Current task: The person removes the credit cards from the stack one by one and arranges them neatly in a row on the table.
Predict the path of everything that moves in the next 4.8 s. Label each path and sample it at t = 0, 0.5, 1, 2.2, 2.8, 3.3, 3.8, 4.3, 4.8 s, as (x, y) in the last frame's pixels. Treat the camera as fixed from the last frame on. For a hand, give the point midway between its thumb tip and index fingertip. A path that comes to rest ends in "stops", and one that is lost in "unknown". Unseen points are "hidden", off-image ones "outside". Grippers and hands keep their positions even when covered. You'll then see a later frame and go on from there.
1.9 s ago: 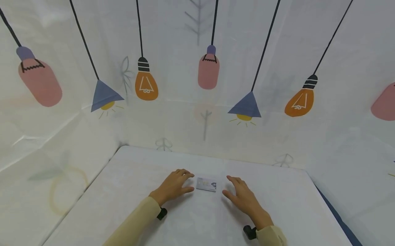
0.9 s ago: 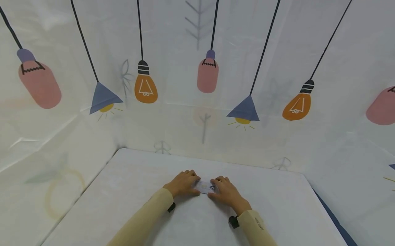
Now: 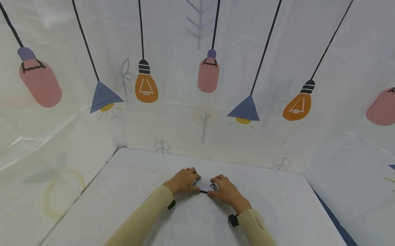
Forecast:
silver credit card: (205, 185) (198, 187) (182, 193) (152, 200) (147, 202) (147, 204) (141, 204) stops
left hand: (200, 187) (192, 188) (175, 194) (143, 200) (139, 202) (139, 202) (153, 195) (166, 192) (176, 190)
right hand: (210, 190) (203, 192) (187, 198) (155, 204) (152, 205) (152, 205) (160, 200) (177, 192) (192, 189)

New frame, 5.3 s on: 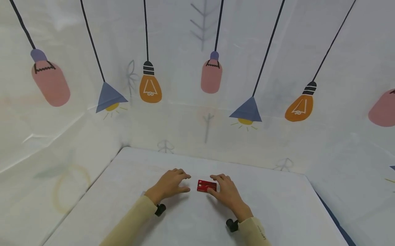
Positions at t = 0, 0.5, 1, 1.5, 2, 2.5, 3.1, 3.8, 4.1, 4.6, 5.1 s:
red VIP card: (207, 187) (207, 187) (207, 186) (207, 186) (207, 186) (207, 186) (206, 186) (202, 187) (200, 188) (196, 187) (194, 188)
left hand: (190, 186) (197, 187) (203, 189) (203, 188) (203, 189) (203, 189) (203, 188) (199, 189) (196, 189) (193, 189) (189, 190)
right hand: (209, 186) (215, 188) (213, 191) (213, 192) (213, 191) (213, 191) (213, 191) (209, 192) (206, 193) (203, 193) (200, 193)

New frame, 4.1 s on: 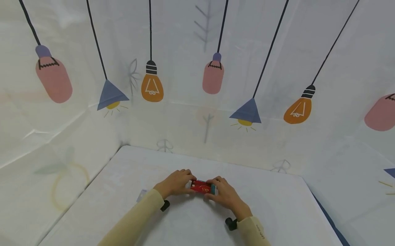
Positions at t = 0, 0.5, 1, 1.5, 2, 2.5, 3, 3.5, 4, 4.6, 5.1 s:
red VIP card: (201, 187) (198, 187) (195, 187) (188, 189) (186, 192) (183, 192) (178, 195) (173, 199) stops
left hand: (195, 189) (192, 189) (189, 189) (183, 191) (180, 194) (177, 195) (172, 198) (167, 201) (164, 202) stops
right hand: (206, 192) (203, 192) (199, 192) (193, 194) (191, 198) (188, 199) (183, 202) (178, 205) stops

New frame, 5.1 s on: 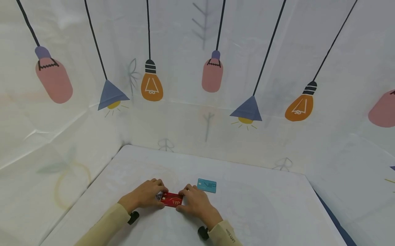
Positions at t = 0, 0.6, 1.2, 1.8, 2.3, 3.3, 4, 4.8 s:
left hand: (165, 202) (165, 202) (166, 202) (172, 194) (186, 188) (201, 186) stops
right hand: (177, 205) (177, 205) (177, 205) (181, 201) (198, 193) (213, 189) stops

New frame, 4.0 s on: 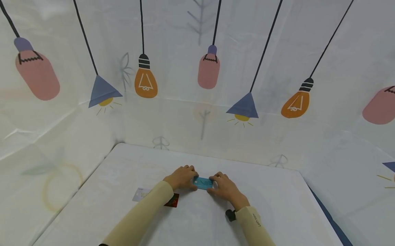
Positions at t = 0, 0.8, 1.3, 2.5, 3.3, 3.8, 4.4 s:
light blue VIP card: (203, 183) (204, 183) (204, 183) (199, 189) (194, 197) (192, 202) (190, 202)
left hand: (198, 186) (198, 185) (198, 185) (192, 192) (186, 199) (185, 204) (184, 204)
right hand: (209, 187) (209, 187) (210, 187) (206, 194) (200, 203) (197, 207) (196, 207)

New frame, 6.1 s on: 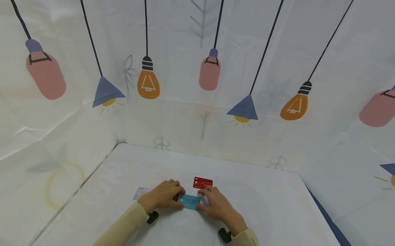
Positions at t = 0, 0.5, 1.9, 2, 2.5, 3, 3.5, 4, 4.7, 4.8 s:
red VIP card: (203, 182) (203, 182) (203, 183) (203, 183) (204, 183) (205, 184) (208, 187) (210, 192) (212, 196) (213, 197)
left hand: (184, 202) (191, 188) (198, 185) (198, 184) (198, 185) (199, 186) (202, 188) (205, 193) (206, 197) (206, 198)
right hand: (197, 203) (211, 193) (209, 188) (209, 188) (210, 188) (210, 190) (214, 193) (216, 197) (218, 201) (219, 202)

